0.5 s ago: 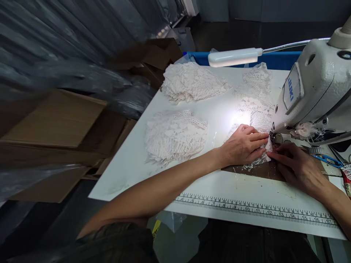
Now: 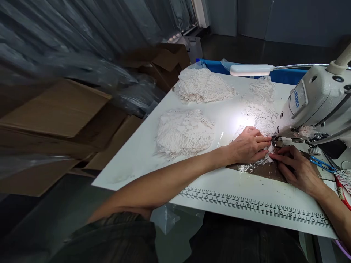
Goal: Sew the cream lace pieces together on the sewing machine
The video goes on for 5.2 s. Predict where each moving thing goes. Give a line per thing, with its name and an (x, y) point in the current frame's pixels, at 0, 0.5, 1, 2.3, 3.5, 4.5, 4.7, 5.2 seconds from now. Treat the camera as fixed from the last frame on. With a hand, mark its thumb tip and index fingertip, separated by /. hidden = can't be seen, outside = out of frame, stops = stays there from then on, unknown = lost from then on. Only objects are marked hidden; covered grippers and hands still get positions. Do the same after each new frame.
cream lace piece: (258, 131) (258, 131) (258, 130) (261, 128) (259, 121) (255, 121) (258, 121) (261, 125)
blue thread snips: (320, 163) (320, 163) (320, 163) (320, 163) hidden (275, 140) (287, 143) (319, 153)
left hand: (269, 150)/(270, 147) (271, 153)/(268, 152) (269, 153)/(268, 151) (272, 147)/(270, 150) (272, 147)/(270, 135) (268, 145)/(270, 132) (269, 147)/(271, 135) (269, 155)/(268, 152)
right hand: (279, 161)/(268, 156) (280, 162)/(269, 157) (279, 161)/(268, 153) (281, 161)/(272, 153) (285, 147)/(284, 151) (275, 144)/(274, 147) (281, 158)/(277, 158) (293, 158)/(284, 151)

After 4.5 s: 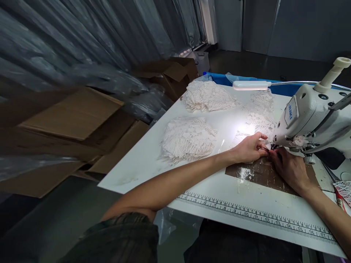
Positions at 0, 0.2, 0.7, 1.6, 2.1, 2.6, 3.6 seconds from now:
cream lace piece: (255, 130) (258, 130) (260, 134) (261, 134) (261, 135) (260, 135) (258, 133)
blue thread snips: (274, 148) (286, 152) (317, 163) stops
left hand: (267, 153)/(269, 141) (267, 156)/(270, 144) (268, 163)/(267, 160) (270, 157)/(270, 158) (270, 159)/(267, 160) (264, 162)/(265, 162) (264, 164)/(267, 158)
right hand: (273, 152)/(273, 155) (278, 167)/(275, 166) (291, 167)/(282, 159) (286, 161)/(277, 159) (283, 164)/(273, 157) (278, 167)/(270, 159) (276, 164)/(271, 156)

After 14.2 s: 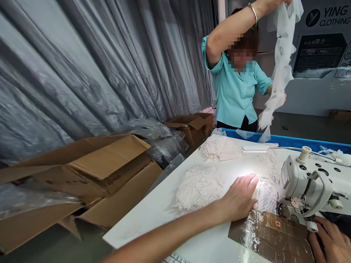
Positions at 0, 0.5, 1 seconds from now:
left hand: (255, 199)/(259, 182) (266, 136)/(269, 143) (271, 174)/(271, 162)

